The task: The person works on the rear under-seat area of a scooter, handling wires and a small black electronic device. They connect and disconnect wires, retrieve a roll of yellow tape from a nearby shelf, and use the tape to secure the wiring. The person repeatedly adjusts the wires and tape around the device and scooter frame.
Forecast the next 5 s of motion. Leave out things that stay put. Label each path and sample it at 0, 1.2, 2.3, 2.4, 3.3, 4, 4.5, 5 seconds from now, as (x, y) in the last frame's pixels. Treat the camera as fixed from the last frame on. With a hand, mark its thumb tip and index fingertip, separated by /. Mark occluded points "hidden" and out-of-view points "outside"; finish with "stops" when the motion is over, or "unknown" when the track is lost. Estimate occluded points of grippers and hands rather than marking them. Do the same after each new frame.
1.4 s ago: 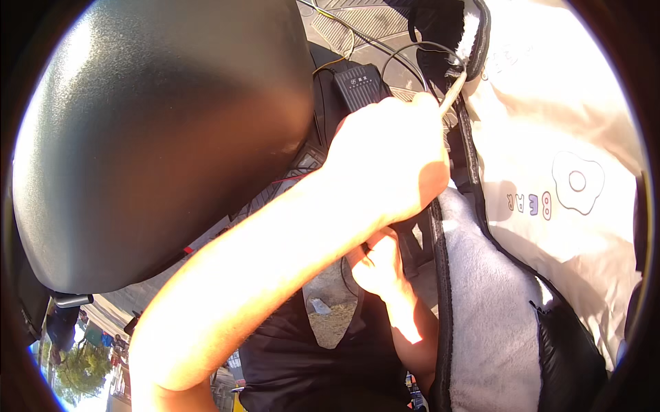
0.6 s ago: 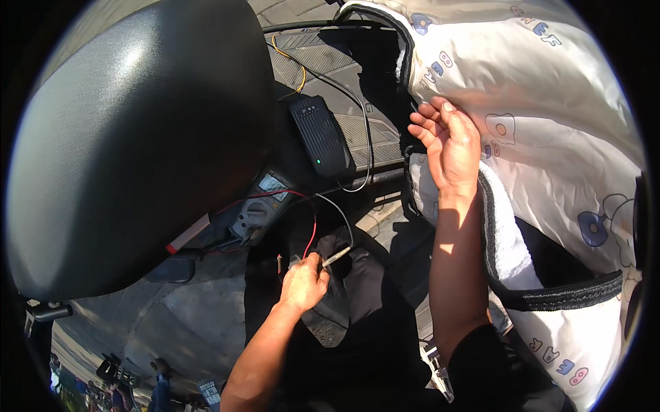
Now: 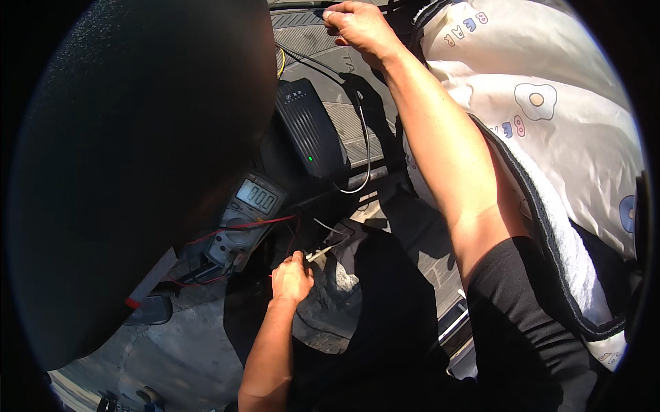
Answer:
digital multimeter: (243, 218) (246, 221) hidden outside outside outside outside outside
test probes with red and black leads: (313, 255) (299, 349) outside outside hidden outside outside outside
left hand: (308, 270)/(300, 261) (310, 358)/(303, 357) outside outside outside outside outside outside
right hand: (324, 19)/(324, 23) (306, 192)/(260, 152) outside outside outside outside outside outside

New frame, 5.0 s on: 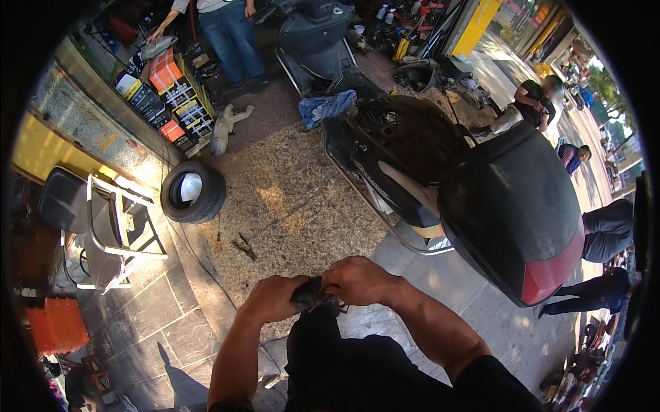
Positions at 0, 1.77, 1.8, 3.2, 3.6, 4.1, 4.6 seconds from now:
digital multimeter: (307, 295) (177, 79) (176, 75) outside outside outside outside
test probes with red and black leads: (328, 295) (177, 71) (177, 69) outside outside outside outside
left hand: (294, 304)/(308, 280) (165, 84)/(178, 77) (162, 80)/(177, 74) outside outside outside outside
right hand: (331, 293)/(327, 287) (170, 68)/(172, 69) (168, 65)/(171, 68) outside outside outside outside

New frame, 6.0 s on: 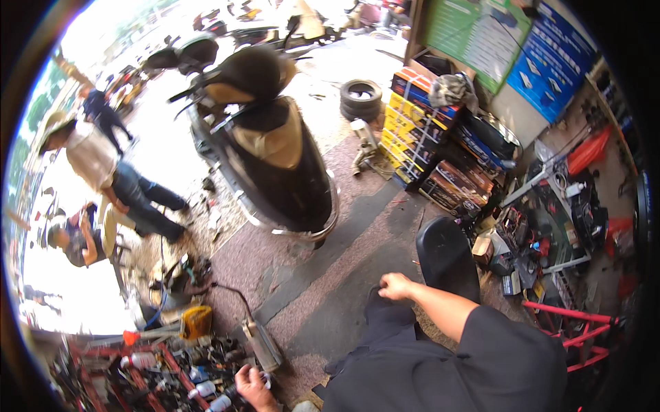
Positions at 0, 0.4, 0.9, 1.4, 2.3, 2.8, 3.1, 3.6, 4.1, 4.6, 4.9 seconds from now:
left hand: (253, 369)/(248, 364) (329, 235)/(322, 228) (366, 102)/(361, 101) (345, 60)/(343, 64) (281, 87)/(282, 88) (270, 63)/(269, 65) (256, 53)/(255, 56) (262, 36)/(262, 38) (273, 37)/(273, 39) (278, 39)/(278, 41) (281, 44)/(280, 45)
right hand: (380, 295)/(381, 288) (415, 230)/(416, 227) (450, 213)/(450, 216) (395, 96)/(396, 98) (343, 46)/(344, 48) (305, 33)/(305, 35) (322, 42)/(325, 43) (302, 35)/(304, 37) (289, 33)/(290, 34) (283, 33)/(283, 35) (288, 37)/(289, 38)

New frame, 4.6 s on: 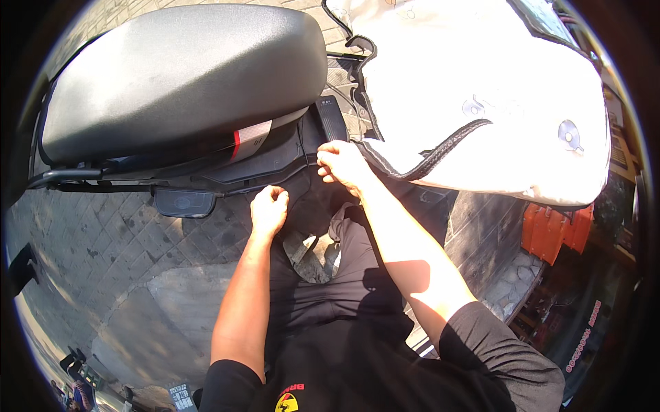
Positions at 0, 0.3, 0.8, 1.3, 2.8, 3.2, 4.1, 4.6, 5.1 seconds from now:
thin yellow wire: hidden hidden (296, 89) (350, 93) (357, 122) (337, 89) hidden hidden (340, 99)
small green connector with short wire: hidden hidden (292, 146) (314, 119) (305, 136) (308, 117) (307, 94) (305, 91) (304, 88)
left hand: (285, 193)/(281, 191) (291, 161)/(285, 157) (290, 156)/(289, 152) (315, 127)/(314, 129) (305, 143)/(306, 143) (309, 124)/(309, 118) (316, 95)/(314, 87) (319, 89)/(320, 83) (310, 85)/(311, 78)
right hand: (320, 154)/(318, 151) (333, 83)/(334, 81) (307, 58)/(308, 55) (347, 69)/(345, 67) (344, 163)/(341, 161) (336, 93)/(327, 92) (299, 66)/(293, 62) (303, 65)/(297, 61) (310, 64)/(304, 58)

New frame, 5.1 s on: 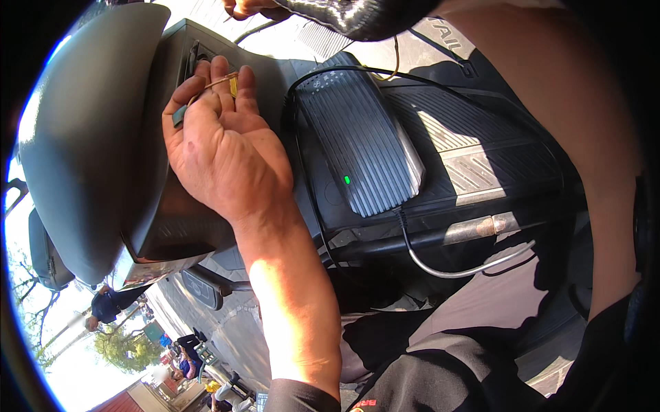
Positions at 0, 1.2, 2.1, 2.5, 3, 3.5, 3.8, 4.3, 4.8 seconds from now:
small green connector with short wire: (183, 114) (175, 165) (157, 175) (151, 179) stops
left hand: (199, 91)/(190, 77) (192, 142)/(182, 122) (171, 155)/(166, 138) (165, 158)/(159, 144) stops
right hand: (228, 34)/(224, 30) (233, 78)/(229, 80) (223, 76)/(229, 75) (218, 74)/(229, 77) (222, 83)/(214, 84) (220, 84)/(211, 84) (214, 86)/(206, 87) (216, 86)/(214, 84) (222, 85)/(218, 84)

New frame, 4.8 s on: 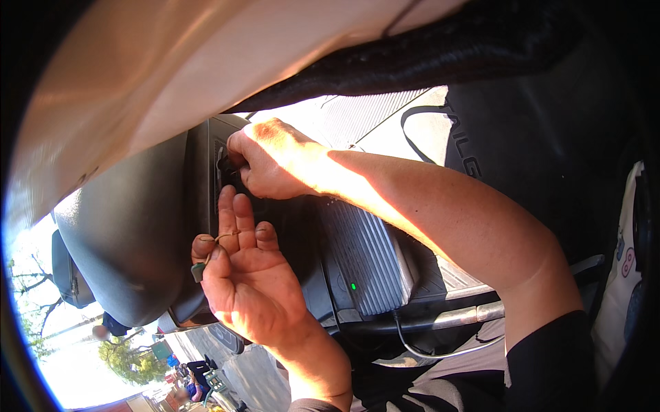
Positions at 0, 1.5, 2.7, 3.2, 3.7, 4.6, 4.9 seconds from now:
small green connector with short wire: (198, 271) (230, 264) hidden hidden hidden hidden hidden
left hand: (207, 254)/(205, 241) (243, 248)/(238, 234) (278, 214)/(280, 193) (307, 235)/(309, 218) (293, 226)/(294, 206) (305, 211)/(312, 202) (310, 209)/(318, 197)
right hand: (252, 170)/(248, 166) (258, 176)/(252, 166) (241, 164)/(234, 164) (246, 146)/(239, 143) (253, 147)/(248, 142) (274, 138)/(270, 133) (319, 126)/(315, 120)

